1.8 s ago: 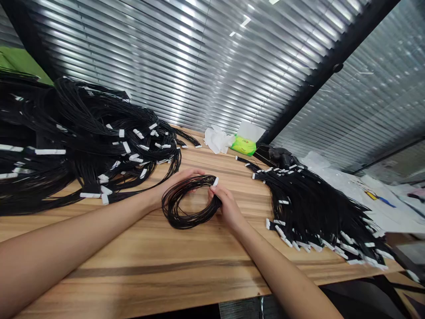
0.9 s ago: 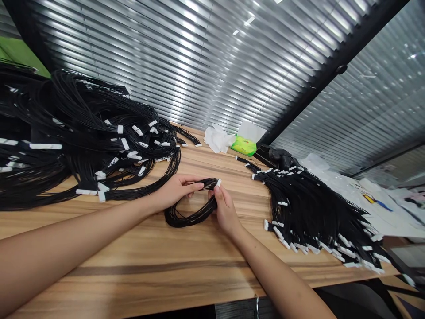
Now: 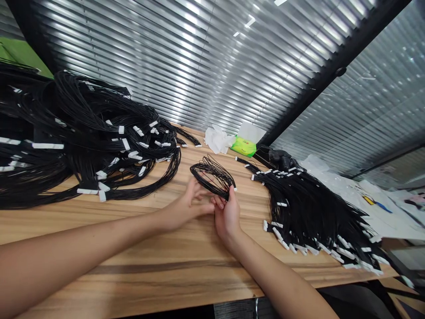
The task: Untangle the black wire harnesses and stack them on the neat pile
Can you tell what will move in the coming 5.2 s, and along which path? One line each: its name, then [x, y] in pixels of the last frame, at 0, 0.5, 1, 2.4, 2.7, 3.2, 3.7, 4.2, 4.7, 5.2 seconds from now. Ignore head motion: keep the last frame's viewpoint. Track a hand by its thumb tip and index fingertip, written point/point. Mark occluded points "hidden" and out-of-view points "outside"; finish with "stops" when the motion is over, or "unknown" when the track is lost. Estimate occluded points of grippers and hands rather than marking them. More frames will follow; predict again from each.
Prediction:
black wire harness with white connectors: [213, 178] [200, 181] [192, 181] [192, 177] [191, 180] [192, 183] [189, 183] [203, 176] [209, 175] [206, 177]
left hand: [212, 206]/[209, 176] [213, 199]/[216, 190] [194, 173]/[213, 178] [186, 169]/[204, 170] [191, 173]/[205, 173] [193, 186]/[203, 182] [193, 186]/[202, 180] [195, 175]/[181, 194] [199, 182]/[202, 181] [203, 189]/[202, 188]
right hand: [234, 182]/[226, 191] [222, 185]/[214, 189] [205, 189]/[197, 196] [197, 198]/[183, 209] [198, 200]/[183, 209] [204, 200]/[186, 212] [199, 200]/[193, 220] [212, 194]/[204, 214] [216, 189]/[209, 207] [213, 190]/[206, 209]

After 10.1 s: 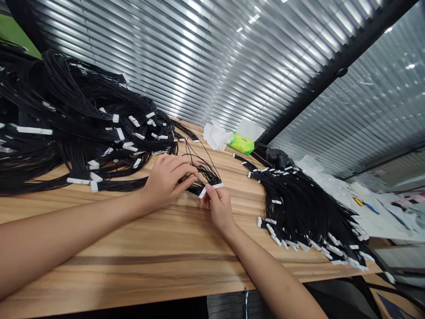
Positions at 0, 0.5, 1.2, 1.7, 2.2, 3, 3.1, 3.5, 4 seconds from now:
black wire harness with white connectors: [203, 171] [198, 172] [200, 172] [196, 173] [193, 177] [200, 170] [203, 170] [205, 169] [202, 172]
left hand: [195, 176]/[195, 175] [198, 227]/[201, 234] [184, 158]/[190, 156] [197, 225]/[196, 231] [197, 263]/[185, 266] [197, 191]/[194, 184] [195, 185]/[192, 176] [198, 184]/[193, 184] [198, 183]/[193, 181]
right hand: [207, 184]/[201, 205] [209, 183]/[202, 199] [210, 182]/[202, 198] [205, 184]/[199, 199] [202, 186]/[197, 203] [211, 184]/[204, 198] [214, 183]/[206, 197] [216, 180]/[209, 193] [212, 183]/[205, 198]

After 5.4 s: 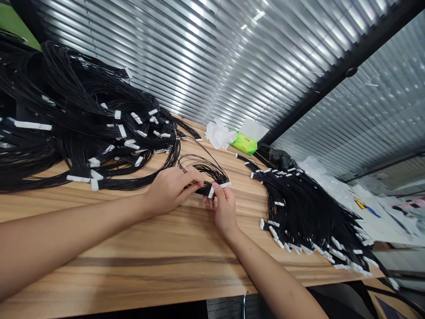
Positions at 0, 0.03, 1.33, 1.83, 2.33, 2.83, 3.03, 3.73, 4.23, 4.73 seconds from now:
black wire harness with white connectors: [207, 173] [207, 173] [203, 171] [201, 172] [202, 172] [201, 172] [201, 173] [194, 174] [193, 175] [200, 169]
left hand: [199, 184]/[200, 184] [199, 184]/[200, 184] [201, 183]/[190, 181] [184, 160]/[184, 148] [185, 164]/[188, 152] [190, 164]/[181, 167] [182, 162]/[191, 166] [192, 173]/[195, 152] [199, 191]/[214, 173] [199, 176]/[200, 160]
right hand: [215, 182]/[209, 196] [216, 181]/[209, 195] [214, 181]/[207, 196] [212, 180]/[205, 196] [212, 181]/[205, 196] [210, 181]/[204, 196] [210, 182]/[204, 196] [199, 186]/[195, 208] [197, 189]/[193, 207] [207, 182]/[202, 200]

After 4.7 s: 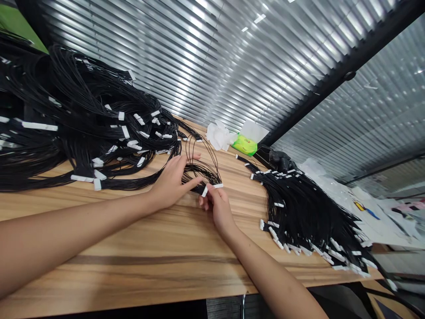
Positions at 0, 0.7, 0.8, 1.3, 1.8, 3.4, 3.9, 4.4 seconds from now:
black wire harness with white connectors: [201, 170] [208, 169] [208, 169] [209, 170] [215, 168] [192, 180] [187, 179] [175, 178]
left hand: [201, 177]/[201, 161] [203, 185]/[204, 183] [203, 184]/[203, 184] [201, 184]/[194, 189] [186, 163]/[188, 159] unknown
right hand: [208, 182]/[204, 201] [213, 181]/[207, 197] [212, 181]/[206, 197] [215, 181]/[209, 197] [228, 180]/[222, 193] [208, 187]/[205, 203] [203, 189]/[202, 202] [189, 196]/[187, 195]

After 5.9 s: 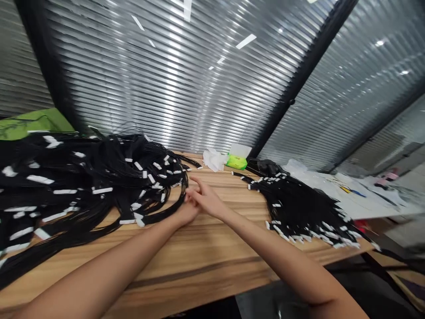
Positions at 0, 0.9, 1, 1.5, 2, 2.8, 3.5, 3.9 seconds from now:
black wire harness with white connectors: hidden hidden [308, 204] [313, 199] [240, 194] [209, 192] [209, 193] [197, 190]
left hand: [212, 202]/[214, 196] [216, 204]/[217, 205] [216, 204]/[217, 205] [215, 206]/[216, 205] [215, 203]/[214, 194] [209, 195]/[208, 195] [212, 201]/[205, 217] [206, 195]/[219, 197]
right hand: [185, 189]/[186, 178] [305, 218]/[307, 219] [313, 214]/[314, 215] [320, 200]/[321, 203] [298, 223]/[276, 221] [212, 203]/[203, 216] [215, 204]/[203, 216] [212, 199]/[200, 210]

